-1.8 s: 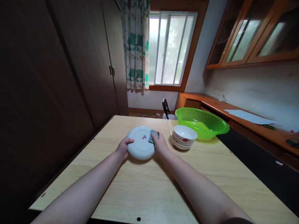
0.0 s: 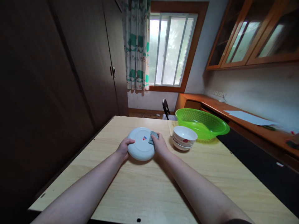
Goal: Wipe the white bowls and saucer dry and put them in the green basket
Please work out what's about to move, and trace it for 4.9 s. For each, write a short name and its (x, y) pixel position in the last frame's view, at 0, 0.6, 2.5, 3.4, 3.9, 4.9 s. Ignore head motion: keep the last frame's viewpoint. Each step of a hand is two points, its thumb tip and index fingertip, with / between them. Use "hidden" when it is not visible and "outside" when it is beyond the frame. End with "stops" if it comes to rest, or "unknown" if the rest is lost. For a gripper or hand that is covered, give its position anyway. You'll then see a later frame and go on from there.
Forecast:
white saucer with floral rim: (141, 144) (141, 143) (139, 136) (142, 141) (141, 139) (143, 143)
blue-grey dishcloth: (153, 138) (152, 137) (151, 140) (155, 133) stops
left hand: (135, 141)/(138, 133) (134, 141)/(137, 132) (133, 136)/(132, 130) (132, 137)/(137, 133) (133, 137)/(137, 133) (129, 134)/(139, 133)
right hand: (152, 135)/(154, 133) (151, 135)/(154, 133) (152, 133)/(147, 136) (155, 130)/(153, 131) (156, 129)/(153, 133) (156, 129)/(153, 129)

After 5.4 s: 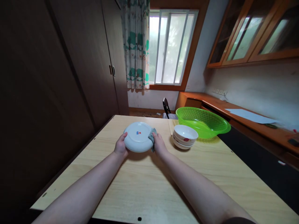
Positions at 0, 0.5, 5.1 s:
left hand: (128, 133)/(133, 130) (130, 135)/(135, 132) (136, 137)/(138, 129)

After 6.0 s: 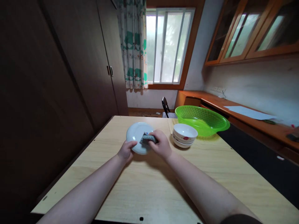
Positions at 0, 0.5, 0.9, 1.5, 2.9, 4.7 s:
white saucer with floral rim: (140, 138) (143, 142) (145, 144) (146, 146) (143, 143) (133, 137)
blue-grey dishcloth: (148, 138) (148, 143) (145, 143) (149, 138) (147, 140) (157, 146)
left hand: (138, 142)/(140, 133) (142, 146)/(146, 140) (142, 150)/(146, 143) (142, 150)/(146, 142) (138, 146)/(143, 138) (123, 132)/(132, 129)
right hand: (150, 139)/(148, 136) (151, 139)/(151, 141) (147, 140)/(149, 140) (150, 136)/(152, 136) (148, 139)/(150, 138) (139, 152)/(135, 150)

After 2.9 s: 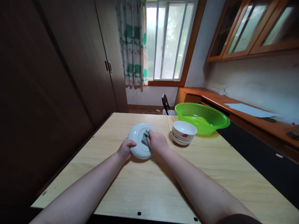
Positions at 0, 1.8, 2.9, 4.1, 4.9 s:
white saucer with floral rim: (142, 141) (132, 135) (179, 170) (214, 147) (216, 148)
blue-grey dishcloth: (146, 138) (155, 143) stops
left hand: (137, 144)/(142, 135) (122, 129)/(131, 126) (117, 127)/(128, 125) (120, 128)/(128, 127) (148, 149)/(148, 149)
right hand: (147, 136)/(149, 136) (137, 149)/(134, 147) (209, 198)/(197, 194) (228, 161)/(224, 159) (158, 143)/(160, 136)

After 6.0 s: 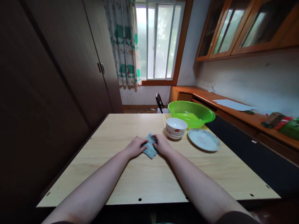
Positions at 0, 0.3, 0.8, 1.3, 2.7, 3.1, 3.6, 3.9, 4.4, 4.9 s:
left hand: (147, 147)/(149, 141) (144, 145)/(148, 141) (143, 141)/(146, 141) (149, 150)/(153, 147) (144, 143)/(147, 141) (146, 144)/(148, 141) (153, 165)/(156, 149) (154, 158)/(157, 144) (153, 161)/(157, 148) (152, 155)/(153, 155)
right hand: (154, 143)/(152, 136) (157, 139)/(155, 132) (156, 142)/(154, 135) (157, 140)/(156, 134) (153, 145)/(151, 142) (154, 146)/(152, 145) (157, 140)/(157, 139) (157, 141)/(159, 139) (158, 140)/(157, 137) (159, 140)/(157, 135)

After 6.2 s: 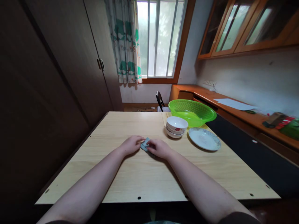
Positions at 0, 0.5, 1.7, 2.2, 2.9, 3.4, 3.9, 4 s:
blue-grey dishcloth: (146, 146) (146, 145) (154, 147) (190, 148) (186, 148) (189, 150) stops
left hand: (140, 144)/(147, 140) (142, 146)/(146, 143) (138, 137)/(140, 137) (139, 138)/(140, 138) (139, 139)/(141, 138) (143, 141)/(146, 136) (145, 137)/(141, 129) (145, 136)/(141, 128)
right hand: (149, 149)/(146, 146) (150, 150)/(149, 151) (158, 145)/(157, 142) (189, 157)/(185, 149) (179, 154)/(182, 143) (161, 164)/(160, 151) (147, 136)/(150, 128) (147, 135)/(152, 127)

